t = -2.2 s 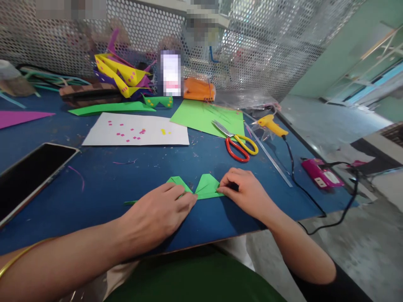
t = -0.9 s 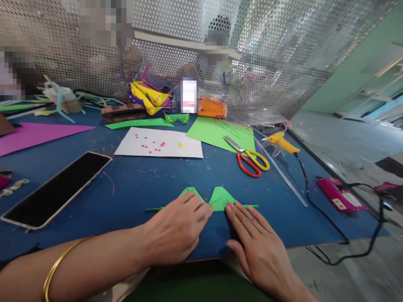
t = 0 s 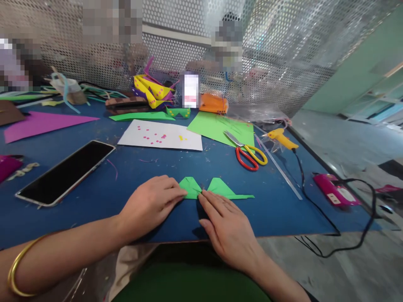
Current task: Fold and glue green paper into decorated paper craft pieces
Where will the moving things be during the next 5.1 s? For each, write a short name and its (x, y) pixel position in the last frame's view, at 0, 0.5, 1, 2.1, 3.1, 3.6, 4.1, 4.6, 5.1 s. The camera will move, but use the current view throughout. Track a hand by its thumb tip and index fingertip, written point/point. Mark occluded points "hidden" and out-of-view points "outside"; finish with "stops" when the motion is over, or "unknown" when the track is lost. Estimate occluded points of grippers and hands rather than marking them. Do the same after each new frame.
green folded paper glasses: (196, 192) (197, 192) (198, 190) (198, 192) (205, 195) (209, 193) stops
left hand: (184, 195)/(189, 196) (183, 191)/(181, 195) (189, 215)/(192, 205) (194, 227)/(187, 200) (201, 239)/(198, 199) (210, 236)/(207, 198) (212, 237)/(207, 197) (214, 235)/(205, 198) (197, 201)/(197, 203)
right hand: (204, 218)/(199, 195) (198, 220)/(196, 197) (196, 219)/(194, 197) (199, 220)/(196, 199) (217, 217)/(213, 198) (240, 211)/(236, 196) (242, 214)/(238, 198) (241, 212)/(237, 198) (244, 203)/(234, 196)

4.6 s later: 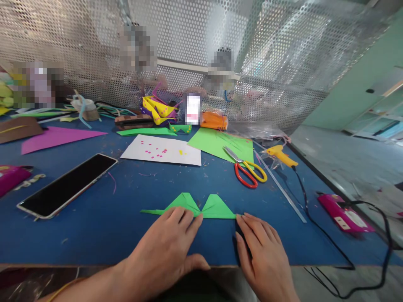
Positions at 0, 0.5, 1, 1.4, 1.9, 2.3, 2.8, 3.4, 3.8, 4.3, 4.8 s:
green folded paper glasses: (205, 211) (206, 210) (205, 200) (204, 196) (202, 196) (201, 195) (201, 193) (201, 191) (207, 198) (205, 202) (204, 198)
left hand: (209, 260)/(202, 217) (193, 219)/(194, 221) (199, 207)/(195, 209) (198, 200)/(195, 207) (198, 199)/(193, 207) (197, 198)/(191, 207) (193, 196)/(189, 205) (194, 195)/(189, 203) (201, 200)/(197, 203) (201, 200)/(197, 207) (199, 200)/(194, 207)
right hand: (239, 235)/(236, 218) (242, 224)/(232, 215) (216, 205)/(213, 206) (212, 199)/(209, 203) (212, 196)/(210, 199) (215, 194)/(214, 197) (224, 191)/(222, 196) (218, 197)/(218, 185) (216, 197)/(212, 201) (211, 200)/(207, 201) (213, 199)/(209, 198)

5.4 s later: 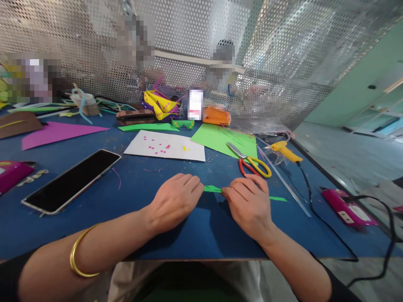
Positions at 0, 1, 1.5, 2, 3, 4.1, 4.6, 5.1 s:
green folded paper glasses: (212, 189) (213, 185) (213, 191) (209, 197) (213, 197) (210, 189) (209, 184) (213, 192)
left hand: (200, 188)/(198, 195) (200, 185)/(195, 190) (207, 194)/(205, 192) (206, 197)/(200, 205) (209, 199)/(202, 204) (204, 190)/(201, 193) (199, 185)/(199, 190) (205, 195)/(201, 198)
right hand: (228, 189)/(223, 191) (233, 185)/(231, 189) (225, 192)/(222, 195) (217, 196)/(213, 198) (224, 198)/(220, 204) (237, 187)/(233, 190) (242, 183)/(239, 185) (231, 191)/(231, 183)

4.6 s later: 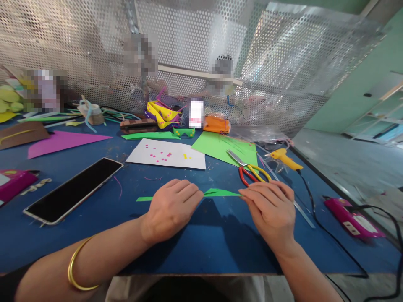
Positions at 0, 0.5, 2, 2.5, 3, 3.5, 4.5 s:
green folded paper glasses: (210, 193) (214, 201) (211, 209) (211, 207) (210, 207) (210, 207) (207, 204)
yellow hot glue gun: (284, 159) (284, 159) (282, 155) (282, 154) (293, 144) (282, 157) (241, 203)
left hand: (200, 194)/(201, 199) (206, 205)/(202, 208) (202, 209)/(202, 217) (205, 206)/(204, 213) stops
right hand: (243, 192)/(240, 194) (232, 200)/(232, 192) (282, 164)/(288, 165) (283, 160)/(288, 159) (292, 153)/(301, 150) unknown

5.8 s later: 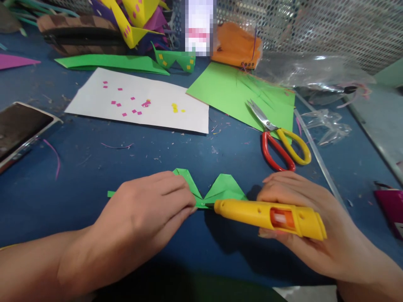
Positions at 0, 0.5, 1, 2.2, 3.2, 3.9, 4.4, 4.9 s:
yellow hot glue gun: (269, 217) (279, 219) (284, 212) (342, 118) (354, 129) stops
left hand: (193, 203)/(196, 210) (190, 195)/(188, 206) (191, 193)/(186, 204) (191, 194)/(185, 201) (192, 197)/(187, 209) (190, 195)/(181, 203) (184, 197)/(185, 204) (189, 208)/(186, 215)
right hand: (260, 223)/(269, 228) (266, 227)/(272, 226) (271, 224)/(272, 207) (343, 128)/(355, 114) (220, 200)/(224, 211) (220, 197)/(225, 203) stops

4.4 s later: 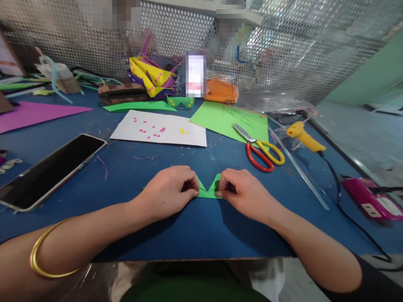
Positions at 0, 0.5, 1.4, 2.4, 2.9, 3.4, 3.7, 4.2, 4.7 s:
green folded paper glasses: (208, 194) (209, 193) (205, 190) (207, 186) (200, 178) (205, 183) stops
left hand: (193, 190)/(195, 195) (199, 192)/(196, 203) (191, 197)/(193, 199) (192, 195)/(196, 194) (191, 200)/(189, 203) (193, 201)/(195, 199) (189, 203)/(188, 206) (190, 203)/(191, 204) (188, 201)/(195, 198)
right hand: (220, 192)/(225, 194) (220, 191)/(224, 195) (220, 187)/(221, 190) (216, 184)/(222, 186) (212, 185)/(220, 185) (212, 186)/(221, 186) (214, 186)/(222, 186) (209, 185)/(221, 185) (212, 185)/(224, 186)

